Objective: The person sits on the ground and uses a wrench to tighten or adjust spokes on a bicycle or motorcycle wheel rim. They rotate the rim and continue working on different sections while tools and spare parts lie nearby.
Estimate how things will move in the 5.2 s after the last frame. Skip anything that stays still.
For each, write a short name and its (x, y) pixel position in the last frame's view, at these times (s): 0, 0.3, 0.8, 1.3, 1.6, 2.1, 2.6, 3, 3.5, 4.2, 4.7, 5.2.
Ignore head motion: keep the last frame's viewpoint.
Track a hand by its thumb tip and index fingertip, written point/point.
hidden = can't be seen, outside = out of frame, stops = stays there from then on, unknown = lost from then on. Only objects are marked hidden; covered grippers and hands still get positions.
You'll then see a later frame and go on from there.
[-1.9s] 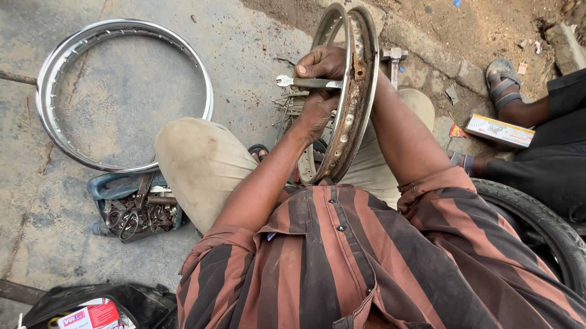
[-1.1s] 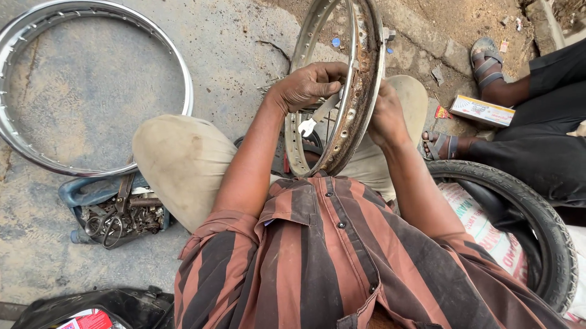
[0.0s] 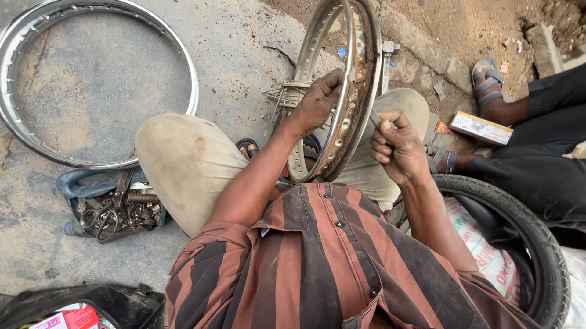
rusty wheel rim: (337, 87) (337, 86) (343, 88) (346, 92) (344, 94) (330, 93) (336, 92) (336, 100) (333, 85) (322, 78) (328, 90) (324, 90)
flat spoke wrench: (355, 73) (362, 60) (336, 92) (342, 78) (358, 88) (398, 73) (412, 78) (398, 84) hidden hidden hidden hidden
left hand: (349, 87)/(350, 93) (358, 107)/(354, 112) (353, 117)/(350, 119) (354, 107)/(350, 111) (351, 118)/(353, 113) (341, 110)/(342, 111) (347, 116)/(327, 124) (337, 107)/(336, 99) (334, 99)/(337, 91) (330, 92)/(326, 82) (330, 97)/(330, 97) (332, 94)/(330, 95)
right hand: (390, 120)/(387, 117) (375, 44)/(368, 52) (331, 90)/(322, 100) (324, 53)/(327, 71) (350, 70)/(336, 69) (386, 62)/(381, 67) (414, 65)/(391, 78) (390, 74)/(369, 83) (353, 87)/(338, 87) (340, 73)/(330, 71) (346, 68)/(339, 76) (344, 68)/(331, 77)

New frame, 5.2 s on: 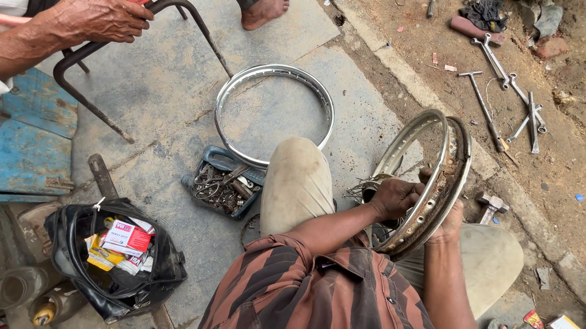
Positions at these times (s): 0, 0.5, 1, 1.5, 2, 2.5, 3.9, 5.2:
rusty wheel rim: (418, 185) (422, 184) (422, 185) (425, 182) (434, 188) (417, 195) (424, 191) (392, 168)
left hand: (422, 192)/(419, 195) (424, 194)/(419, 193) (424, 191)/(419, 193) (427, 192)/(421, 195) (433, 197)/(431, 198) (416, 207)/(416, 202) (411, 199)/(409, 202) (400, 147)/(395, 134)
right hand: (445, 175)/(431, 174) (446, 175)/(439, 181) (449, 176)/(438, 176) (450, 177)/(437, 182) (461, 182)/(448, 184) (433, 196)/(420, 185) (428, 204)/(420, 196) (385, 168)/(381, 170)

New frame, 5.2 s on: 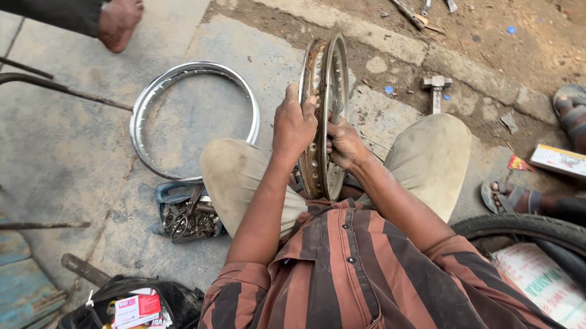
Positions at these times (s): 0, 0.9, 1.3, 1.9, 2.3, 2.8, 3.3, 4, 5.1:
rusty wheel rim: (323, 117) (302, 118) (303, 119) (307, 126) (309, 125) (307, 122) (321, 117) (334, 128) (339, 131)
flat spoke wrench: (336, 113) (315, 119) (350, 118) (344, 141) hidden hidden hidden hidden hidden
wheel hub with spokes: (330, 141) (330, 141) (330, 141) (312, 153) (311, 155) (324, 132) (344, 117) (357, 120) hidden
left hand: (313, 96)/(304, 85) (286, 104)/(275, 87) (273, 91)/(273, 80) (269, 90)/(276, 91) (274, 97)/(279, 83) (284, 99)/(290, 86) (311, 126)/(318, 119) (333, 137)/(337, 127) (336, 135)/(342, 140)
right hand: (319, 120)/(318, 123) (303, 123)/(306, 135) (349, 107)/(335, 113) (330, 137)/(350, 144) (316, 137)/(317, 157) (339, 123)/(352, 109) (353, 104)/(365, 92) (367, 118)/(365, 104) (354, 117)/(347, 117)

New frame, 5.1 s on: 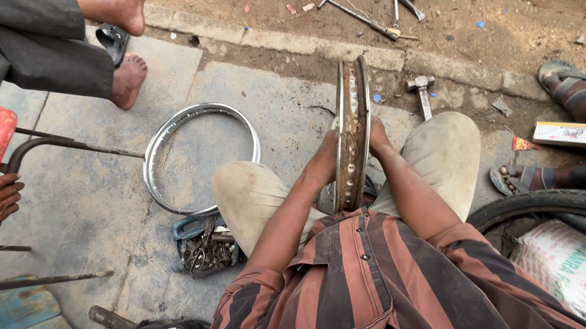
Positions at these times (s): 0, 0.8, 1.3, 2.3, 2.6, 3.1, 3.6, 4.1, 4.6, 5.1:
rusty wheel rim: (353, 133) (358, 120) (349, 117) (351, 123) (338, 127) (336, 138) (340, 138) (341, 142) (343, 151) (345, 145)
flat spoke wrench: hidden (382, 119) hidden hidden hidden (390, 120) (384, 151) (382, 159) (345, 151) (310, 143)
wheel hub with spokes: hidden hidden hidden (343, 133) (335, 145) hidden hidden hidden hidden hidden
left hand: (351, 137)/(358, 141) (343, 153)/(347, 130) (342, 128)/(352, 138) (354, 157)/(348, 138) (339, 149)/(341, 136) (330, 149)/(334, 137) (336, 139)/(338, 134) (334, 148)/(344, 140) (345, 147)/(347, 144) (320, 137)/(333, 128)
right hand: (365, 118)/(357, 120) (361, 126)/(360, 123) (354, 116)/(350, 114) (373, 107)/(362, 113) (355, 114)/(348, 112) (392, 112)/(380, 117) (388, 147)/(375, 145) (384, 156)/(370, 151) (318, 119)/(309, 128) (306, 137)/(298, 149)

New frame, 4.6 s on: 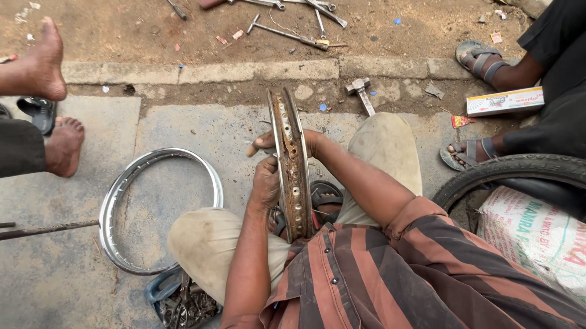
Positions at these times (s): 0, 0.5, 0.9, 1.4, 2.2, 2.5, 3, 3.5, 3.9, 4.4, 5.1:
rusty wheel rim: (290, 164) (292, 158) (280, 157) (288, 157) (288, 159) (290, 160) (290, 165) stops
flat spoke wrench: (291, 165) (257, 165) (284, 197) (301, 203) hidden hidden hidden hidden (264, 144) (327, 126) (334, 151)
left hand: (290, 161)/(293, 157) (266, 157)/(277, 146) (283, 176)/(292, 144) (298, 177)/(301, 146) (295, 166)/(300, 149) (294, 161)/(296, 144) (294, 164)/(296, 150) (298, 163)/(300, 153) (299, 162)/(304, 155) (295, 164)/(297, 151) (291, 163)/(293, 155)
right hand: (258, 141)/(254, 151) (250, 161)/(247, 174) (290, 156)/(284, 154) (313, 177)/(296, 176) (307, 190)/(301, 195) (302, 188)/(296, 192) (314, 189)/(304, 179) (299, 116)/(294, 120) (245, 133)/(244, 145) (321, 122)/(329, 122) (341, 143)/(345, 141)

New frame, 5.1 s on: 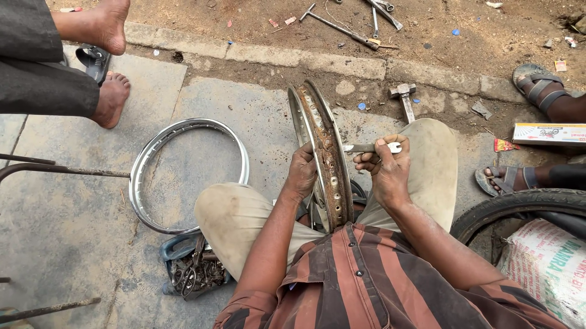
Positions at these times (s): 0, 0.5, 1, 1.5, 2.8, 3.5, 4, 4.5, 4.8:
flat spoke wrench: (372, 148) (369, 167) (370, 168) (361, 143) hidden hidden (343, 158) (335, 158) hidden
left hand: (326, 153)/(330, 146) (323, 155)/(327, 149) (323, 158)/(327, 152) (324, 157)/(328, 152) (327, 167)/(318, 155) (336, 175)/(333, 161) (325, 159)/(330, 147) (320, 153)/(323, 153) (325, 148)/(328, 144)
right hand: (381, 142)/(385, 140) (379, 168)/(378, 171) (380, 166)/(380, 168) (368, 136)/(360, 144) (320, 161)/(312, 159) (325, 161)/(316, 160) (330, 167)/(330, 159) (320, 171)/(341, 156) (327, 158)/(333, 149)

